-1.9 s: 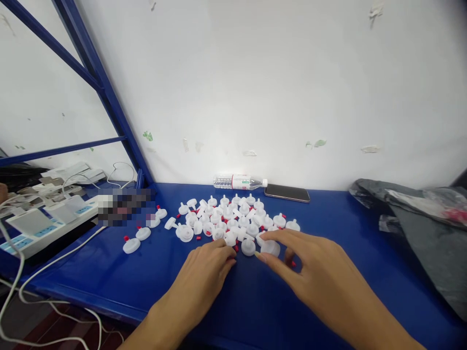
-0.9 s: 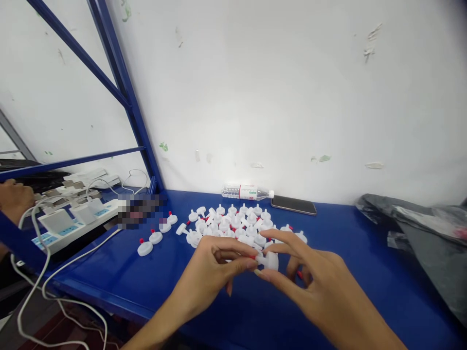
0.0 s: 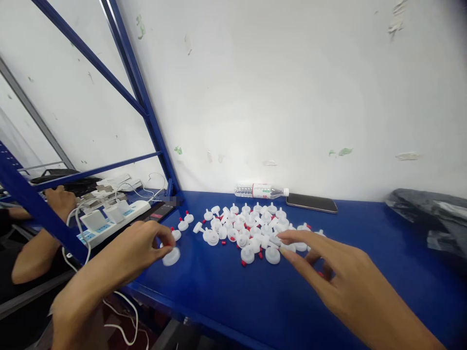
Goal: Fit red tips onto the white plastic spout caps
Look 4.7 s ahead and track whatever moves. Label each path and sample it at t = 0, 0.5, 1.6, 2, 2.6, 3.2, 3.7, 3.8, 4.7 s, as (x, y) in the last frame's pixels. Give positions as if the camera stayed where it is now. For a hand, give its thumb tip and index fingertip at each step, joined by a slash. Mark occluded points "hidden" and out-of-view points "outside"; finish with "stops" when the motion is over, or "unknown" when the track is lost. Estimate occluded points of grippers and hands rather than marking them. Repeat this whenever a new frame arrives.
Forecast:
white spout cap: (171, 257) (157, 253) (165, 243) (168, 240) stops
white spout cap: (198, 227) (198, 227) (198, 218) (275, 256) (281, 252) (273, 271) (225, 242) (203, 242) hidden
small red tip: (181, 247) (155, 245) (162, 236) (165, 233) stops
small red tip: hidden hidden hidden hidden hidden (267, 255) (222, 230) (203, 232) hidden
left hand: (172, 245)/(173, 251) (156, 249)/(157, 247) (206, 218)/(203, 214) (279, 252)/(272, 239) (242, 260)/(242, 262) (273, 262)/(273, 261) (227, 232)/(229, 231) (206, 235)/(208, 238) (214, 239)/(211, 234)
right hand: (287, 252)/(278, 238) (285, 256)/(276, 256) (287, 253)/(276, 249) (269, 266)/(262, 237) (279, 260)/(273, 241) (272, 280)/(268, 279) (273, 266)/(268, 221) (278, 260)/(269, 223) (278, 258)/(265, 235)

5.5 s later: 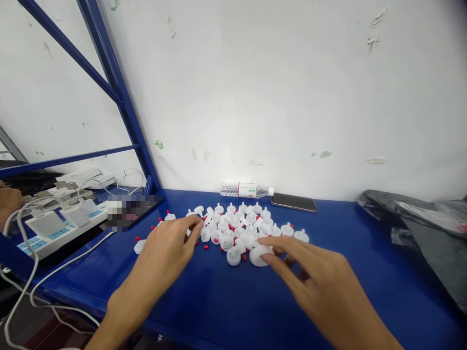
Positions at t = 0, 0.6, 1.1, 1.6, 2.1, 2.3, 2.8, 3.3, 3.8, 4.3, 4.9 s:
white spout cap: (260, 256) (254, 266) (250, 278) (250, 276) (177, 218) (175, 231) (175, 232) stops
white spout cap: hidden hidden hidden (190, 237) (190, 237) (190, 237) (189, 236) (241, 262) (260, 251) (260, 250) (251, 266)
small red tip: hidden hidden (244, 252) (246, 257) hidden hidden hidden hidden (175, 226) stops
small red tip: hidden hidden hidden hidden (206, 249) (206, 249) (206, 249) (206, 249) hidden hidden (244, 251)
left hand: (204, 227)/(204, 235) (193, 243)/(194, 249) (249, 248)/(251, 251) (253, 252)/(254, 255) (178, 208)/(180, 210) (177, 222)/(178, 227) (191, 229)/(189, 229) (236, 252)/(232, 257) (203, 252)/(204, 257) (200, 249)/(203, 252) (246, 244)/(244, 248)
right hand: (268, 255)/(259, 246) (260, 267)/(255, 264) (259, 274)/(252, 275) (259, 272)/(254, 273) (266, 252)/(256, 243) (271, 248)/(260, 241) (280, 247)/(263, 241) (238, 279)/(235, 246) (262, 259)/(257, 237) (262, 259)/(257, 235) (247, 279)/(243, 256)

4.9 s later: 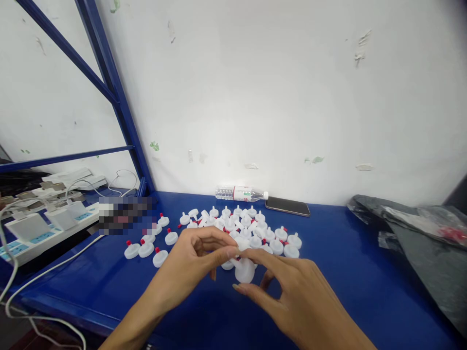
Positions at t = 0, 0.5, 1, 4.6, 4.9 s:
white spout cap: (244, 270) (248, 266) (248, 265) hidden (171, 236)
white spout cap: hidden hidden hidden (200, 232) (237, 256)
small red tip: (238, 255) (240, 249) (238, 251) hidden (169, 229)
left hand: (240, 248)/(238, 252) (242, 244)/(242, 247) (249, 257)/(246, 251) (205, 232)/(209, 232) (230, 251)/(227, 252)

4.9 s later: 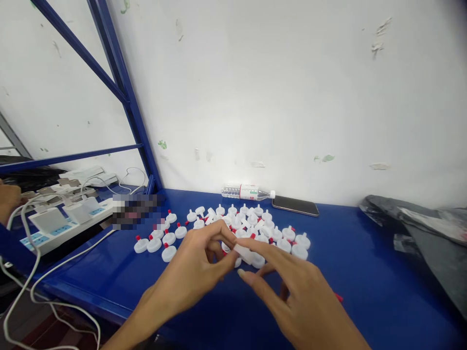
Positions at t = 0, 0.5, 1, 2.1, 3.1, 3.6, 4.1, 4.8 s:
white spout cap: (245, 254) (246, 265) (244, 269) (226, 238) (173, 224) (176, 226) (176, 227) (175, 230)
left hand: (238, 249)/(235, 249) (245, 245)/(247, 245) (248, 249)/(245, 253) (224, 228)/(226, 228) (178, 215)/(178, 220) (188, 224)/(189, 221) (202, 224)/(202, 224) (227, 240)/(227, 241)
right hand: (250, 269)/(237, 243) (257, 271)/(233, 262) (254, 271)/(229, 265) (254, 263)/(252, 244) (263, 257)/(248, 247) (260, 258)/(246, 251) (261, 257)/(248, 251) (251, 264)/(241, 242)

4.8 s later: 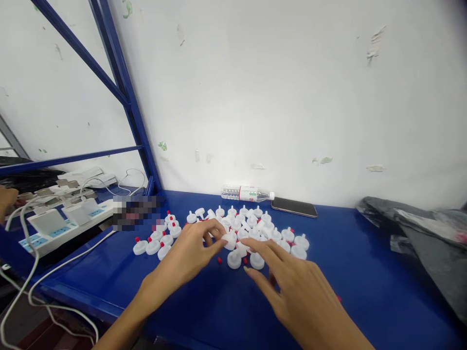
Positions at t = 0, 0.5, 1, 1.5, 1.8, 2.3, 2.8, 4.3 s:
white spout cap: (229, 239) (257, 253) (256, 257) (254, 259) (256, 257) (184, 260) hidden hidden
white spout cap: (257, 260) (257, 260) (257, 260) (257, 260) (257, 260) (257, 260) (263, 277) (230, 265)
small red tip: (220, 260) (217, 262) (235, 251) (243, 253) (247, 254) hidden hidden (182, 249)
small red tip: hidden hidden hidden hidden hidden (215, 248) hidden (226, 259)
left hand: (227, 241)/(227, 242) (221, 259)/(224, 248) (237, 252)/(237, 256) (245, 252)/(245, 255) (248, 249)/(250, 252) (183, 252)/(183, 261) (215, 253)/(217, 250) (226, 264)/(234, 267)
right hand: (251, 265)/(241, 243) (256, 258)/(252, 239) (256, 263)/(250, 246) (252, 268)/(252, 250) (248, 268)/(252, 247) (286, 250)/(281, 247) (269, 273)/(259, 268) (264, 269)/(259, 229)

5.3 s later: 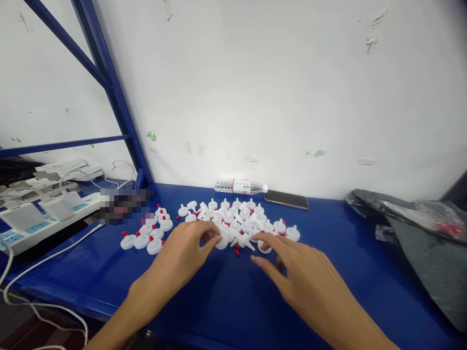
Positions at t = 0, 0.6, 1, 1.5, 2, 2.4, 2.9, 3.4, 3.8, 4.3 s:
white spout cap: (222, 241) (249, 254) (256, 247) (255, 249) (255, 250) (250, 256) (249, 257) (253, 254) (177, 224) (174, 237)
small red tip: hidden hidden hidden hidden hidden (230, 229) (239, 240) (245, 240) (178, 214) hidden
left hand: (222, 238)/(225, 243) (244, 244)/(245, 249) (219, 240)/(222, 238) (214, 240)/(221, 239) (218, 236)/(229, 232) (232, 230)/(238, 229) (242, 241)/(241, 242) (252, 247)/(252, 238) (181, 218)/(181, 219) (175, 230)/(175, 231)
right hand: (259, 260)/(252, 241) (248, 269)/(246, 242) (257, 254)/(253, 240) (257, 257)/(252, 243) (256, 258)/(252, 245) (251, 263)/(246, 249) (249, 266)/(245, 253) (252, 260)/(247, 247) (258, 246)/(251, 234) (262, 254)/(249, 241)

